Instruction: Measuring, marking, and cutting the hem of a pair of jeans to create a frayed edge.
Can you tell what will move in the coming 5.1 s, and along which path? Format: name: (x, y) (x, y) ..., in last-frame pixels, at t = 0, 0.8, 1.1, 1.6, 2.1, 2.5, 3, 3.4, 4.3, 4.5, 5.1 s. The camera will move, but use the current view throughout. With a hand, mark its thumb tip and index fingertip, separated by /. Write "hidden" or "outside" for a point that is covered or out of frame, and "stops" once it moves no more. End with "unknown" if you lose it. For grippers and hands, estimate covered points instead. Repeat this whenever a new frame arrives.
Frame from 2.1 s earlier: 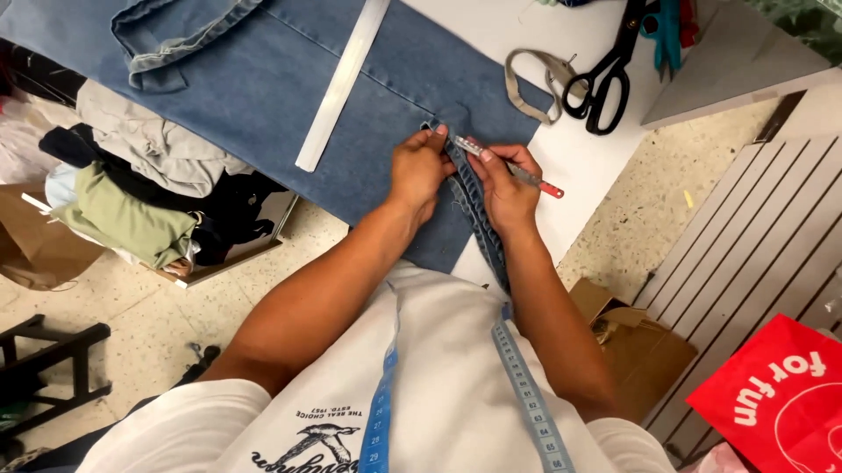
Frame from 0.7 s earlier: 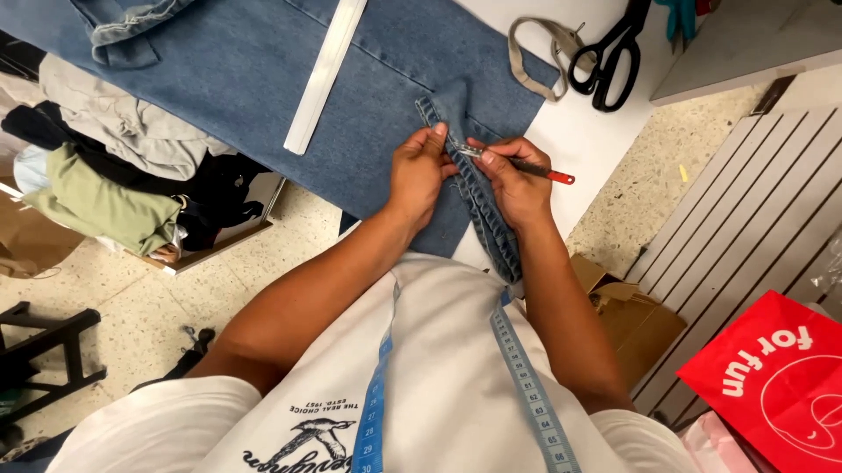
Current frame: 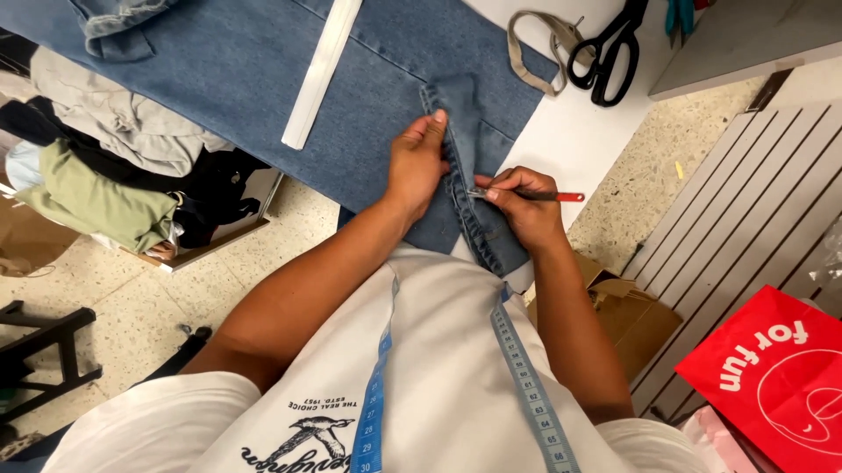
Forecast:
craft knife with red tip: (526, 196) (515, 221) (525, 239) (600, 244) (594, 305) (519, 171) (523, 177) (529, 170) (529, 175) (554, 181) (551, 187)
cut-off denim hem strip: (463, 177) (465, 182) (468, 183) (514, 199) (504, 214) (484, 195) (485, 184) (485, 181) (490, 186) (483, 179) (497, 184)
left hand: (443, 112)/(459, 126) (460, 152)/(464, 172) (460, 145)/(465, 166) (509, 168)/(499, 192) (455, 143)/(454, 145) (462, 130)/(467, 136) (447, 128)/(458, 138) (451, 127)/(459, 138) (461, 122)/(475, 133) (451, 134)/(463, 144) (474, 161)/(466, 182)
right hand: (485, 193)/(495, 193) (482, 206)/(493, 211) (490, 225)/(502, 230) (581, 208)/(563, 200) (560, 286)/(573, 286) (493, 149)/(487, 132) (492, 162)/(501, 167) (499, 158)/(507, 161) (493, 165)/(499, 164) (552, 154)/(534, 138) (511, 156)/(536, 179)

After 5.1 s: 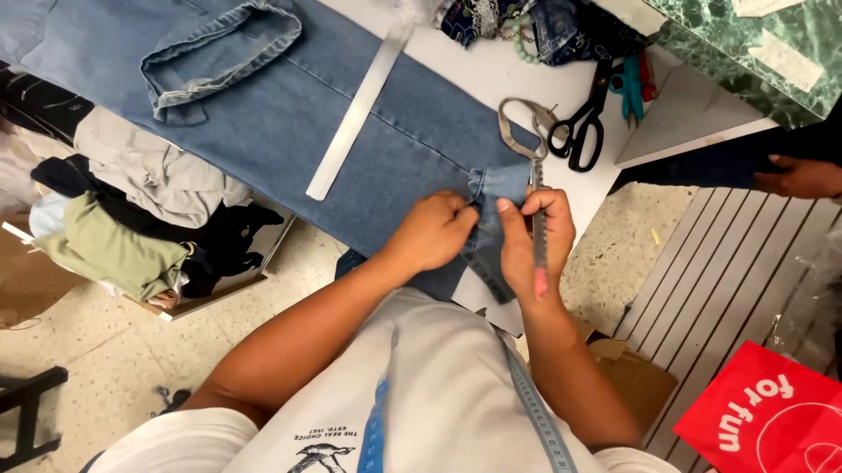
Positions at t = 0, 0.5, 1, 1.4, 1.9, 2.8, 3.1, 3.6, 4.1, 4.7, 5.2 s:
craft knife with red tip: (538, 226) (613, 277) (525, 323) (530, 278) (541, 302) (372, 168) (358, 171) (344, 171) (369, 181) (372, 199) (403, 220)
cut-off denim hem strip: (492, 226) (478, 208) (466, 185) (455, 181) (429, 183) (282, 160) (217, 84) (244, 85) (276, 130) (306, 99) (327, 135)
left hand: (472, 208)/(465, 226) (452, 200)/(453, 242) (450, 214)/(457, 260) (454, 231)/(441, 285) (420, 219)/(395, 274) (275, 208)/(283, 201) (247, 156)/(243, 90) (247, 144)/(240, 19) (297, 173)/(312, 162) (312, 153)/(314, 71) (330, 191)/(355, 111)
right hand: (504, 201)/(526, 219) (617, 266)/(580, 220) (489, 273)/(516, 255) (503, 268)/(525, 281) (502, 267)/(532, 269) (310, 196)/(324, 186) (321, 150)/(330, 153) (310, 150)/(316, 154) (323, 164)/(326, 160) (339, 166)/(345, 168) (362, 193)/(364, 200)

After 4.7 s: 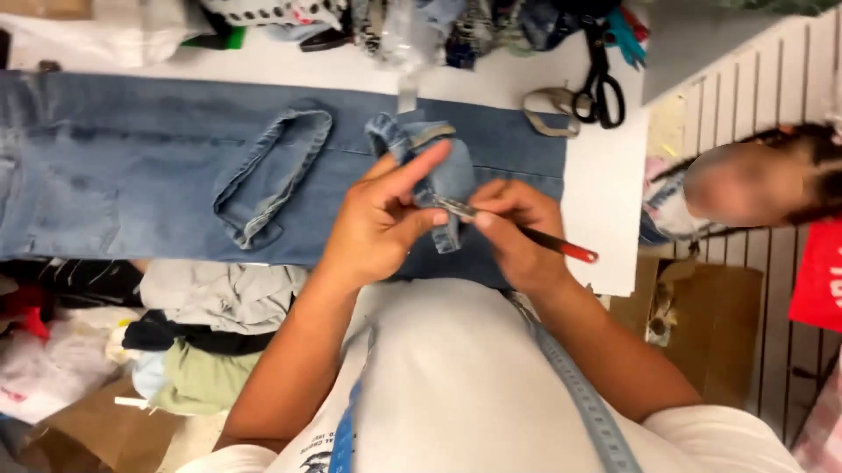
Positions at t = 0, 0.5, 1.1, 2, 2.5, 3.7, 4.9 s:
craft knife with red tip: (516, 229) (538, 235) (529, 230) (507, 295) (500, 302) (497, 290) (478, 322)
cut-off denim hem strip: (434, 173) (451, 194) (452, 204) (460, 225) (462, 233) (449, 244) (436, 260)
left hand: (449, 214)/(440, 149) (468, 239)/(471, 165) (440, 224)/(445, 195) (429, 267)/(462, 209) (447, 275)/(485, 216) (436, 271)/(469, 216) (408, 270)/(459, 226)
right hand: (475, 214)/(478, 214) (490, 228)/(492, 233) (504, 222)/(502, 224) (486, 269)/(483, 260) (485, 271)/(481, 261) (479, 262)/(474, 250) (469, 301)/(464, 294)

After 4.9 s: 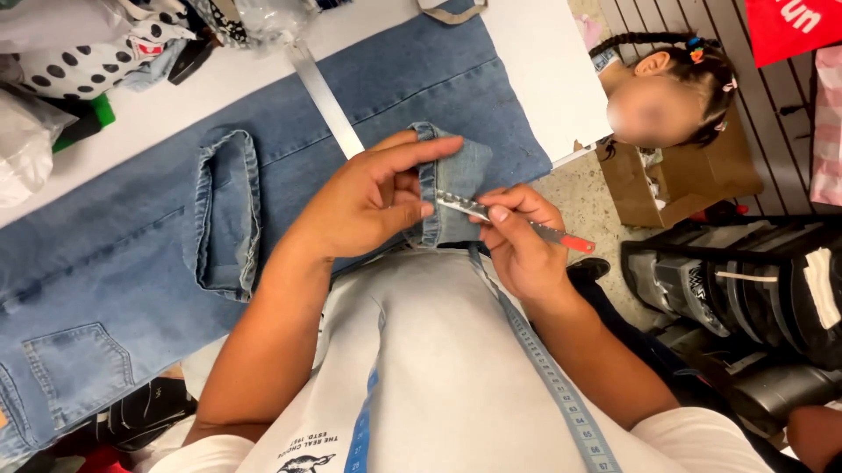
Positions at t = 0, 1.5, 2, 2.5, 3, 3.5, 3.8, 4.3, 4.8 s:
craft knife with red tip: (516, 222) (477, 193) (479, 138) (491, 114) (520, 128) (522, 118) (506, 117) (500, 124) (511, 145)
cut-off denim hem strip: (450, 187) (391, 187) (403, 166) (414, 128) (442, 131) (444, 134) (435, 152) (428, 136) (414, 139)
left hand: (430, 212)/(453, 142) (408, 227)/(382, 151) (407, 172)/(382, 121) (443, 160)/(407, 100) (462, 170)/(438, 93) (449, 151)/(417, 96) (445, 170)/(432, 140) (448, 162)/(411, 107) (433, 174)/(393, 109)
right hand: (497, 209)/(488, 206) (462, 188)/(455, 181) (449, 142)/(442, 140) (453, 121)/(446, 119) (486, 136)/(479, 136) (493, 132)/(487, 129) (465, 133)/(458, 133) (474, 131)/(464, 131) (474, 161)/(473, 164)

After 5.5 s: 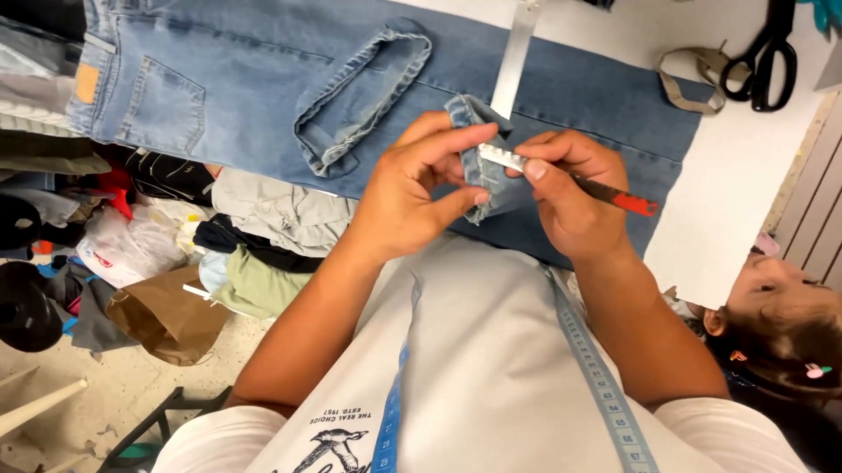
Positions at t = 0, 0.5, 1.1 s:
craft knife with red tip: (568, 180) (531, 187) (480, 207)
cut-off denim hem strip: (484, 158) (443, 141) (387, 133)
left hand: (485, 195)/(486, 128) (441, 195)/(454, 114) (388, 151)/(384, 78)
right hand: (530, 162)/(521, 156) (499, 169)/(495, 171) (443, 194)/(441, 191)

